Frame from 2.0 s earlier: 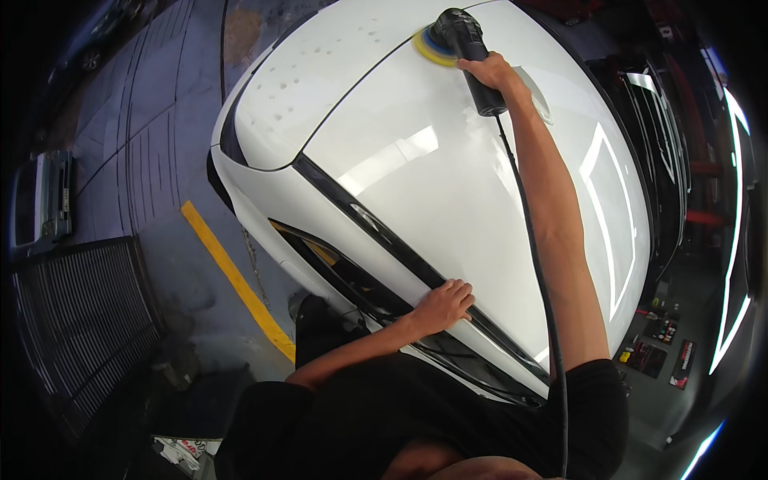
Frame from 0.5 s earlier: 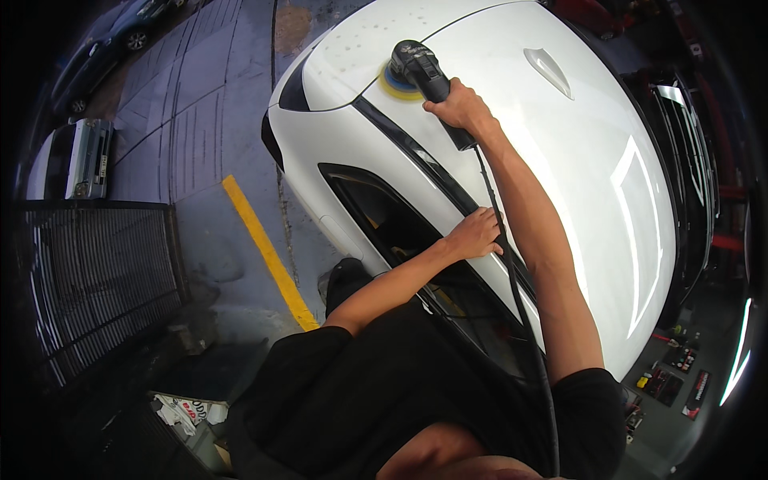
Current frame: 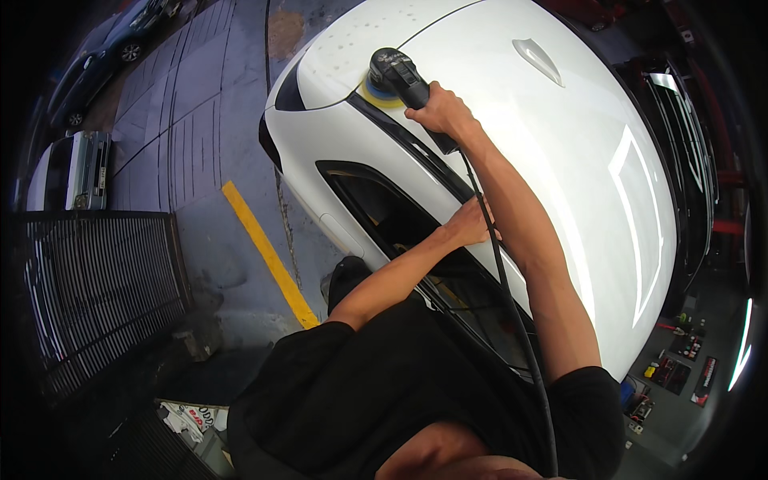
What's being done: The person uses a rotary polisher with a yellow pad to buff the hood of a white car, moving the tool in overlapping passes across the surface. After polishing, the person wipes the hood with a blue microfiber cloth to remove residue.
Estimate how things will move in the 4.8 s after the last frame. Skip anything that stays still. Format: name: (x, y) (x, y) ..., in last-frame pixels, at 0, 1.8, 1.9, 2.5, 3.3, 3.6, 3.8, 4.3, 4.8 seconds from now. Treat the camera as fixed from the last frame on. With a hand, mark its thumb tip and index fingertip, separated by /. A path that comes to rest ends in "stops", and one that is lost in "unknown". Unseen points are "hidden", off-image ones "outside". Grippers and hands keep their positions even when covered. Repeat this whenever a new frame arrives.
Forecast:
black rotary polisher with yellow pad: (406, 84) (538, 94) (544, 99) (578, 133) (557, 154) (580, 195) (558, 188) (449, 115) (388, 93)
left hand: (497, 237)/(506, 205) (489, 238)/(490, 219) (489, 238)/(490, 220) (492, 237)/(492, 218) (491, 235)/(494, 217) (508, 199)/(508, 183) (544, 167)/(543, 143) (455, 71)/(458, 69) (386, 49)/(393, 50)
right hand: (409, 115)/(433, 98) (526, 105)/(546, 109) (532, 111)/(551, 116) (567, 143)/(584, 153) (546, 177)/(565, 180) (562, 213)/(575, 226) (539, 208)/(556, 220) (432, 135)/(463, 136) (373, 116)/(398, 121)

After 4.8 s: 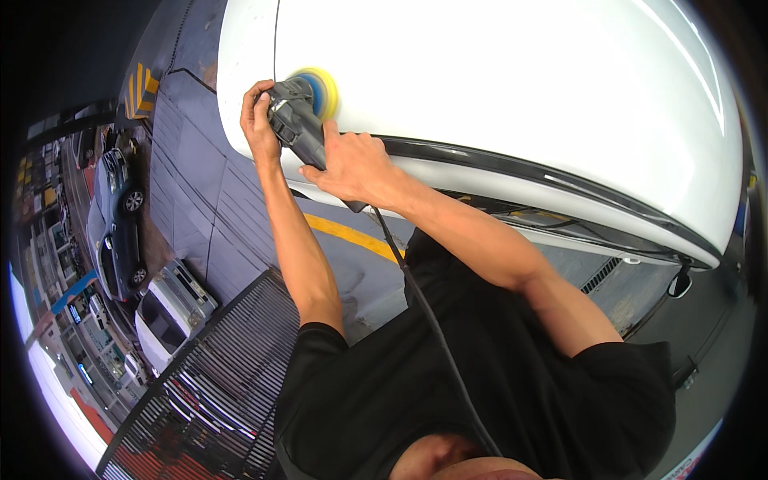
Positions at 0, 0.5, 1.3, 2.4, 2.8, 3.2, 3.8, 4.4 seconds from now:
black rotary polisher with yellow pad: (305, 130) (337, 129) (363, 130) (601, 209) (414, 139) (275, 117) (198, 127) (183, 113)
left hand: (264, 95)/(272, 84) (307, 82)/(317, 73) (355, 36)/(372, 25) (668, 134)/(669, 125) (395, 19)/(412, 9) (233, 54)/(243, 42) (170, 101)/(177, 91) (159, 87)/(167, 78)
right hand: (308, 173)/(338, 143) (327, 192)/(369, 156) (325, 216)/(403, 164) (566, 251)/(578, 230) (384, 203)/(434, 172) (260, 163)/(316, 127) (181, 160)/(222, 120) (168, 153)/(211, 120)

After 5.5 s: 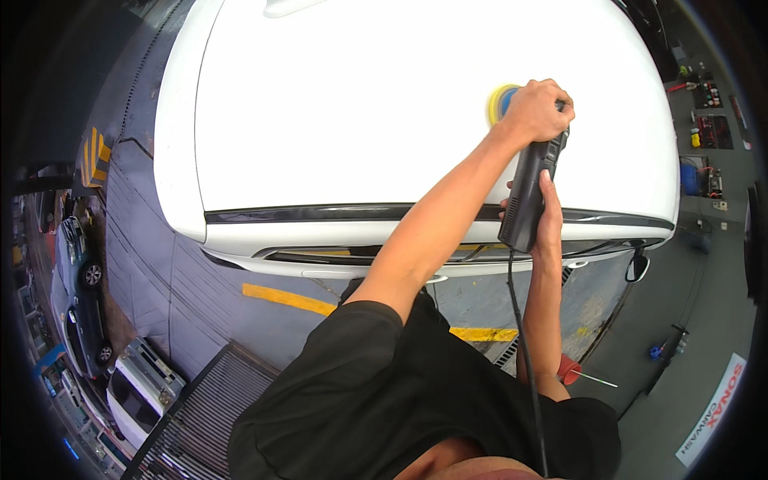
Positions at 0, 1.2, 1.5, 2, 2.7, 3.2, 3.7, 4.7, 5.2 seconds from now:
black rotary polisher with yellow pad: (539, 156) (349, 93) (275, 119) (276, 106) (474, 61) (388, 32) (253, 60) (183, 60) (168, 76)
left hand: (569, 111)/(569, 112) (332, 33)/(342, 30) (243, 73)/(253, 68) (243, 62)/(252, 58) (465, 5)/outside (330, 195)/(325, 192) (325, 185)/(321, 200) (332, 190)/(329, 209) (331, 191)/(330, 211)
right hand: (547, 171)/(520, 178) (344, 105)/(356, 116) (259, 139)/(291, 131) (263, 138)/(299, 105) (459, 76)/(492, 55) (388, 58)/(411, 31) (259, 82)/(275, 50) (181, 74)/(192, 48) (168, 88)/(176, 71)

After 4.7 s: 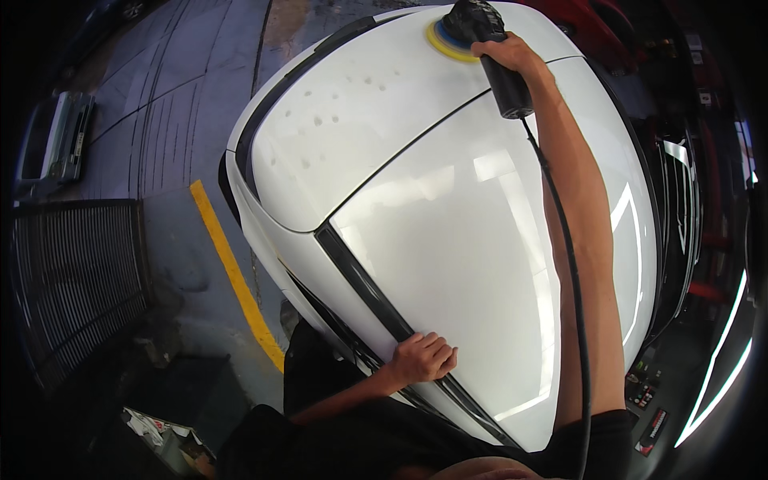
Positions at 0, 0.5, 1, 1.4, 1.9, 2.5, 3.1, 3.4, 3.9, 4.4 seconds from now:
black rotary polisher with yellow pad: (486, 43) (456, 24) (387, 45) (345, 81) (325, 120) (378, 178) (481, 95) (447, 85) (333, 117) (454, 50)
left hand: (453, 346)/(438, 357) (453, 347)/(437, 359) (456, 342)/(442, 353) (457, 337)/(445, 347) (457, 335)/(448, 343) (456, 333)/(446, 343) (455, 338)/(445, 346) (453, 337)/(443, 346) (452, 339)/(442, 348) (450, 343)/(438, 354)
right hand: (473, 52)/(497, 46) (445, 34)/(458, 29) (382, 60)/(405, 40) (346, 108)/(368, 72) (327, 160)/(346, 109) (385, 225)/(404, 169) (478, 120)/(497, 96) (438, 113)/(459, 84) (338, 157)/(362, 108) (451, 65)/(468, 51)

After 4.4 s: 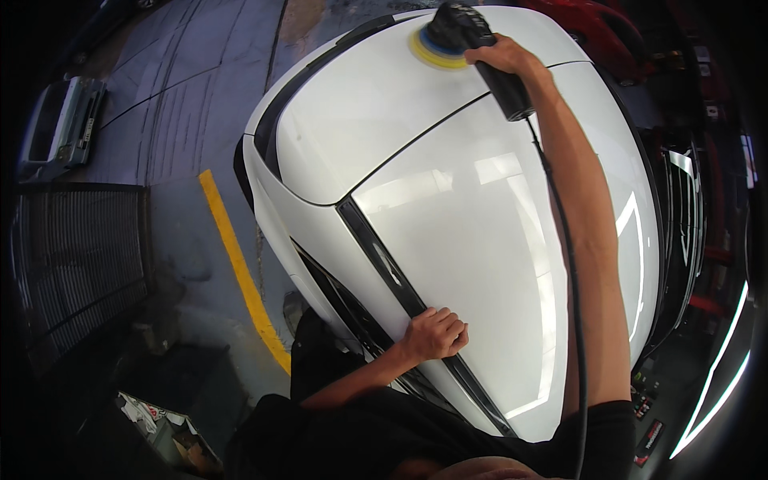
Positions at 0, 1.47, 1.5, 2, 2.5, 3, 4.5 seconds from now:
black rotary polisher with yellow pad: (473, 46) (313, 118) (313, 119) (283, 172) (278, 187) (356, 164) (390, 165)
left hand: (462, 322)/(450, 333) (471, 312)/(464, 316) (470, 310)/(463, 314) (474, 312)/(473, 312) (469, 302)/(457, 303) (471, 308)/(461, 312) (464, 315)/(457, 320)
right hand: (470, 59)/(486, 48) (323, 150)/(342, 102) (319, 152)/(337, 104) (293, 194)/(290, 140) (298, 219)/(301, 161) (357, 203)/(383, 152) (390, 204)/(418, 155)

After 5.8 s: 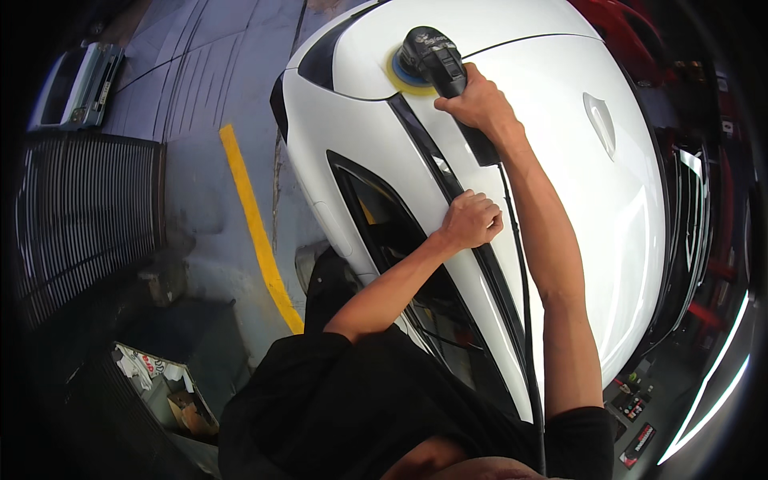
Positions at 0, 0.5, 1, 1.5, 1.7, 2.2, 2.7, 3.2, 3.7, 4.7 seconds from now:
black rotary polisher with yellow pad: (442, 74) (457, 57) (533, 39) (546, 37) (513, 31) (415, 34) (470, 2) outside outside outside
left hand: (498, 215)/(490, 220) (496, 212)/(487, 219) (493, 215)/(484, 223) (492, 217)/(484, 225) (491, 216)/(484, 223) (492, 218)/(485, 224) (493, 219)/(483, 226) (490, 226)/(480, 233) stops
right hand: (441, 103)/(466, 72) (456, 82)/(478, 62) (527, 50)/(540, 44) (540, 44)/(554, 39) (510, 44)/(524, 32) (419, 56)/(435, 35) (464, 10)/(483, 2) outside outside outside

